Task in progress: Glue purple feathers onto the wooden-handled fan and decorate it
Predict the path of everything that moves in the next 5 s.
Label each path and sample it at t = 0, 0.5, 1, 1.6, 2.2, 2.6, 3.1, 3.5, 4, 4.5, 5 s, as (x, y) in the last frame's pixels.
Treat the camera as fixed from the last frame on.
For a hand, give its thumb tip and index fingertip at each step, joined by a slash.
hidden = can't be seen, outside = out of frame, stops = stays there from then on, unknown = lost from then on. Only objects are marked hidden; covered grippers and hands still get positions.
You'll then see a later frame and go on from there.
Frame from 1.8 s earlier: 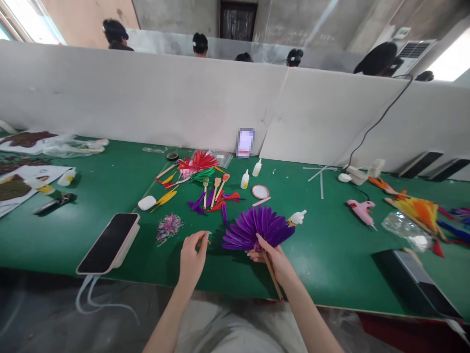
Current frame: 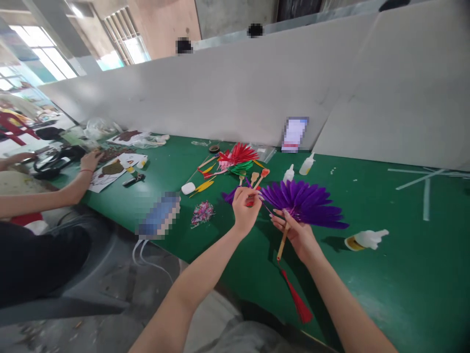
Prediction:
purple feather fan with wooden handle and red tassel: (295, 210) (299, 210) (306, 208) (301, 206) (288, 211) stops
left hand: (256, 196)/(259, 195) (269, 202)/(271, 200) (266, 195)/(258, 197) (254, 186)/(250, 200) (262, 191)/(259, 198) (265, 193)/(262, 199) (261, 191)/(257, 198) (266, 195)/(263, 200) (266, 195)/(263, 200) (265, 194)/(259, 200) (264, 194)/(259, 200)
right hand: (284, 215)/(280, 211) (281, 216)/(279, 213) (287, 212)/(285, 212) (286, 214)/(282, 213) (288, 211)/(279, 214) (285, 212)/(280, 212) (286, 210)/(278, 214) (281, 214)/(276, 218) (276, 222)/(273, 220) stops

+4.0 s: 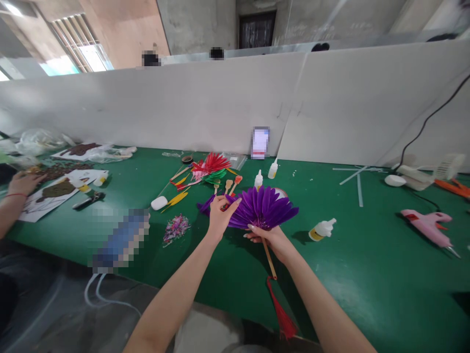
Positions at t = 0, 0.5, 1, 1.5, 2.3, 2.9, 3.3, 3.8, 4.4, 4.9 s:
left hand: (239, 201)/(237, 207) (238, 200)/(233, 207) (237, 201)/(233, 207) (241, 203)/(235, 211) (225, 195)/(227, 196) (231, 200)/(230, 201) stops

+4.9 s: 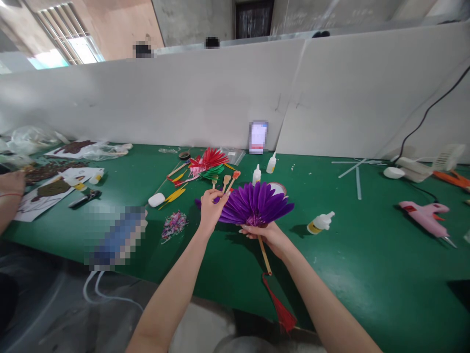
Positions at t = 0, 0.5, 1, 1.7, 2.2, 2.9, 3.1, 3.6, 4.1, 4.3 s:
purple feather fan with wooden handle and red tassel: (256, 210) (254, 209) (255, 209) (256, 210) (256, 210) (257, 210) (258, 210) (258, 210) (263, 207) (264, 204)
left hand: (228, 194)/(227, 197) (229, 195)/(228, 198) (229, 197)/(228, 198) (218, 189)/(226, 193) (219, 189)/(226, 193) (200, 187)/(202, 188) (204, 193)/(200, 191) (209, 194)/(206, 194) (230, 200)/(228, 200) (239, 211)/(237, 211)
right hand: (244, 229)/(242, 222) (253, 211)/(245, 217) (245, 224)/(243, 221) (246, 221)/(243, 221) (247, 222)/(245, 220) (247, 221)/(246, 219) (248, 220)/(247, 219) (249, 218)/(247, 217) (254, 211)/(250, 211) (262, 205)/(251, 207)

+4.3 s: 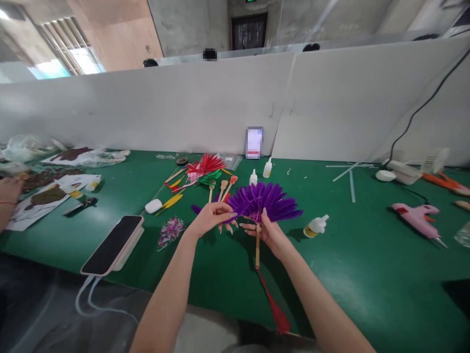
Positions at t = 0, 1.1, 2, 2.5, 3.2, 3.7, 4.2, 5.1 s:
purple feather fan with wooden handle and red tassel: (261, 209) (249, 218) stops
left hand: (236, 216)/(234, 216) (231, 209)/(229, 209) (235, 211)/(235, 205) (244, 210)/(248, 210) (247, 218)/(251, 211) stops
right hand: (259, 209)/(248, 212) (262, 222)/(272, 239) (257, 218)/(254, 218) (252, 223)/(249, 222) (245, 231)/(244, 231) (244, 232)/(241, 234) (242, 235)/(241, 229) (242, 230)/(244, 234)

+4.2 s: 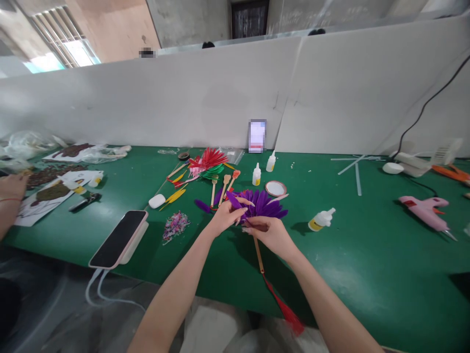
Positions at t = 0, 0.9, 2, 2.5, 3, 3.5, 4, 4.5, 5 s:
right hand: (247, 228)/(245, 223) (246, 224)/(248, 228) (248, 224)/(250, 227) (250, 226)/(249, 230) (248, 228)/(247, 233) (250, 219)/(248, 227) (246, 229)/(248, 235) (248, 228)/(250, 237) (251, 224)/(251, 232)

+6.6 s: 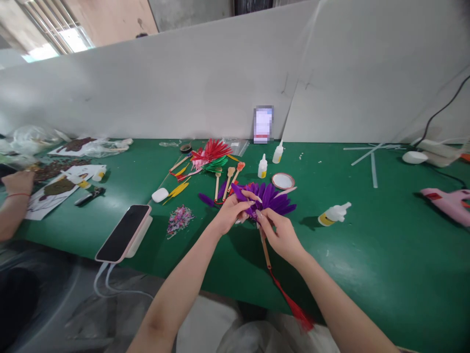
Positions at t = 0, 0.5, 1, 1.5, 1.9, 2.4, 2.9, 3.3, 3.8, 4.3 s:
right hand: (259, 216)/(262, 228) (256, 215)/(253, 220) (254, 217)/(254, 224) (253, 219)/(262, 233) (253, 220)/(254, 226) (252, 222)/(251, 224) (249, 223)/(257, 235) (251, 222)/(255, 231) (253, 221)/(252, 226) (259, 213)/(258, 227)

